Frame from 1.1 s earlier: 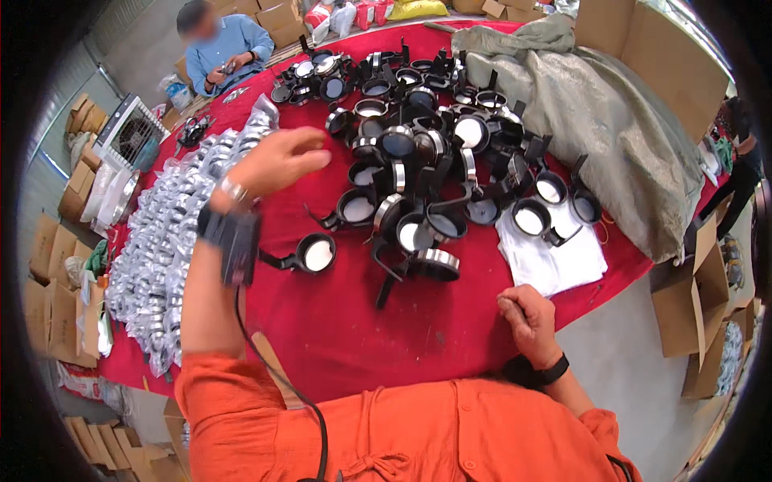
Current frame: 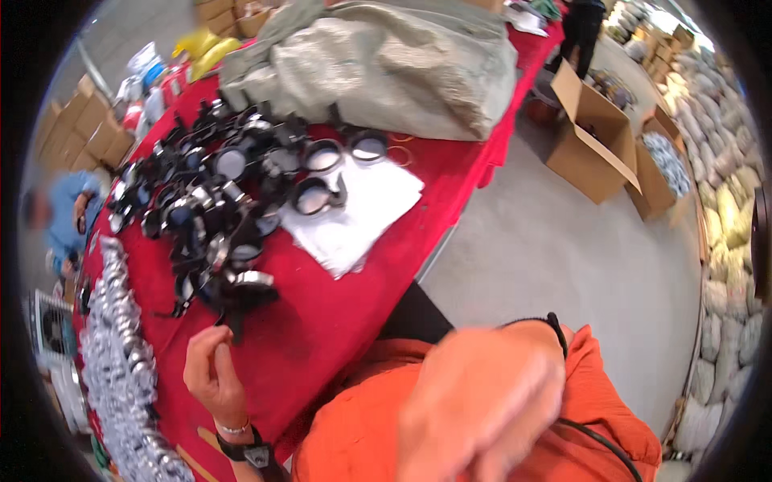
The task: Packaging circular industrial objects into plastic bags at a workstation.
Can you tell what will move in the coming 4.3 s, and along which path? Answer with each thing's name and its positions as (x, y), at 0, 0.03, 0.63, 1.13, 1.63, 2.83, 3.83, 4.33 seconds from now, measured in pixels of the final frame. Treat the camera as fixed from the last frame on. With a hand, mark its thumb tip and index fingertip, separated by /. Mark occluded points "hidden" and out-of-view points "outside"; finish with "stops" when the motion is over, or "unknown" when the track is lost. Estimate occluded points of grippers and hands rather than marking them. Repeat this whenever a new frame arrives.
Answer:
clear plastic bag: (356, 217) (356, 217) (356, 217) (354, 227) (333, 245) (361, 287) (354, 247) (351, 262)
left hand: (221, 344)/(224, 333) (230, 339)/(233, 329) (362, 285)/(349, 250) (342, 269)/(334, 253) (329, 260)/(332, 253) (349, 292)/(340, 299) (269, 311)/(247, 298) (212, 317)/(210, 300)
right hand: outside outside/(465, 481) (366, 214)/(362, 199) (376, 212)/(378, 211) (364, 271)/(358, 262) (379, 256)/(374, 265) (397, 246)/(395, 236) (394, 251)/(391, 247)

